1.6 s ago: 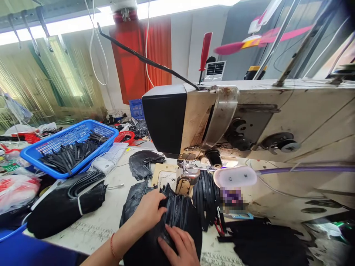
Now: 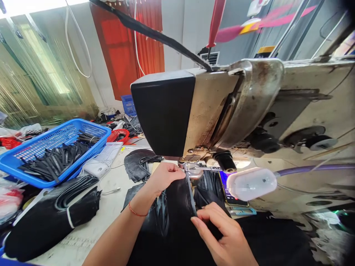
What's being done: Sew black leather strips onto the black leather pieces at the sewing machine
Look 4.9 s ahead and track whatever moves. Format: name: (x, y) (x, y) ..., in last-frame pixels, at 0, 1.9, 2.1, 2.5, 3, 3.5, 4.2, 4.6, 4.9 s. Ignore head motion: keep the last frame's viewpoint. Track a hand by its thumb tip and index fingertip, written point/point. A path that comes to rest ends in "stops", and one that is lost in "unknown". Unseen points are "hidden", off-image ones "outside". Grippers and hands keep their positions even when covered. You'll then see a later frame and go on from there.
black leather piece: (181, 218) (180, 203) (180, 201) (180, 197) (179, 202) (195, 230) (188, 211) (185, 207) (183, 215)
left hand: (186, 174)/(180, 179) (185, 172)/(183, 177) (185, 171)/(182, 176) (185, 169)/(185, 174) (179, 165)/(180, 163) (186, 194)/(181, 195) (170, 190)/(161, 189) (177, 195)/(169, 188) (191, 207)/(186, 193)

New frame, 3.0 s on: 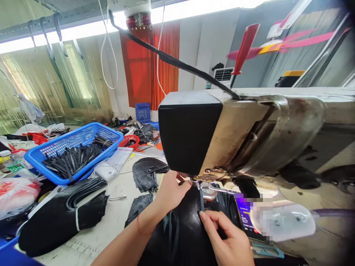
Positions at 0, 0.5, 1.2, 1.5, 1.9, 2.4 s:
black leather piece: (190, 225) (206, 260) (196, 234) (194, 228) (192, 237) (198, 254)
left hand: (190, 181)/(192, 180) (197, 215)/(192, 216) (180, 208)/(170, 205) (187, 215)/(178, 205) (203, 233)/(197, 214) (203, 220)/(199, 212)
right hand: (203, 214)/(202, 218) (199, 217)/(193, 221) (219, 216)/(223, 221) (222, 211)/(225, 219) (214, 224)/(216, 227) (207, 218)/(211, 223)

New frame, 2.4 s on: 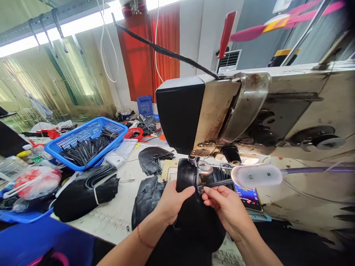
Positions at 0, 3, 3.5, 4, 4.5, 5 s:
black leather piece: (194, 211) (201, 190) (203, 193) (201, 193) (201, 193) (195, 188)
left hand: (199, 187)/(196, 184) (200, 162)/(200, 157) (196, 167)/(198, 166) (196, 169)/(196, 165) (200, 188)/(197, 175) (188, 177)/(190, 165)

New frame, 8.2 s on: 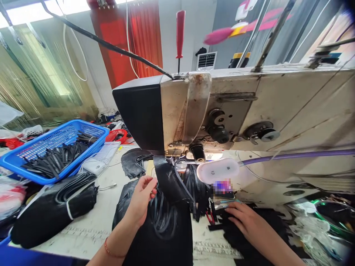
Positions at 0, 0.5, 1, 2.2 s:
small metal snips: (223, 206) (223, 205) (194, 181) (179, 166)
left hand: (157, 178)/(155, 182) (157, 180)/(154, 184) (171, 173)/(170, 171) (174, 170)/(174, 166)
right hand: (231, 214)/(224, 213) (230, 210)/(228, 212) (194, 181)/(189, 178) (182, 173)/(174, 172)

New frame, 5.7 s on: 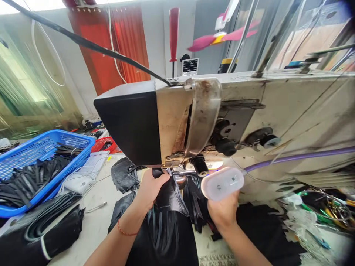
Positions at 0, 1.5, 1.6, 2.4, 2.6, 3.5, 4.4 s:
black leather piece: (169, 194) (163, 189) (163, 189) (156, 169) (156, 169) hidden (125, 174)
black leather piece: hidden hidden hidden hidden hidden (136, 251) (141, 258)
small metal snips: hidden (183, 217) (184, 217) (187, 227) (188, 231) hidden hidden
left hand: (170, 175)/(170, 174) (171, 182)/(169, 170) (172, 182)/(169, 171) (168, 174)/(166, 173) (167, 171)/(164, 171) unknown

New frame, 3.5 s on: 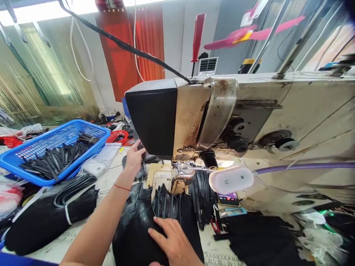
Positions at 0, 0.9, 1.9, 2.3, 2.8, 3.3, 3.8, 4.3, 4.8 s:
black leather piece: (141, 233) (145, 239) (167, 213) (171, 203) (172, 198) (173, 197) (179, 219) (186, 208) (181, 205)
right hand: outside/(149, 231) (154, 262)/(153, 226) unknown

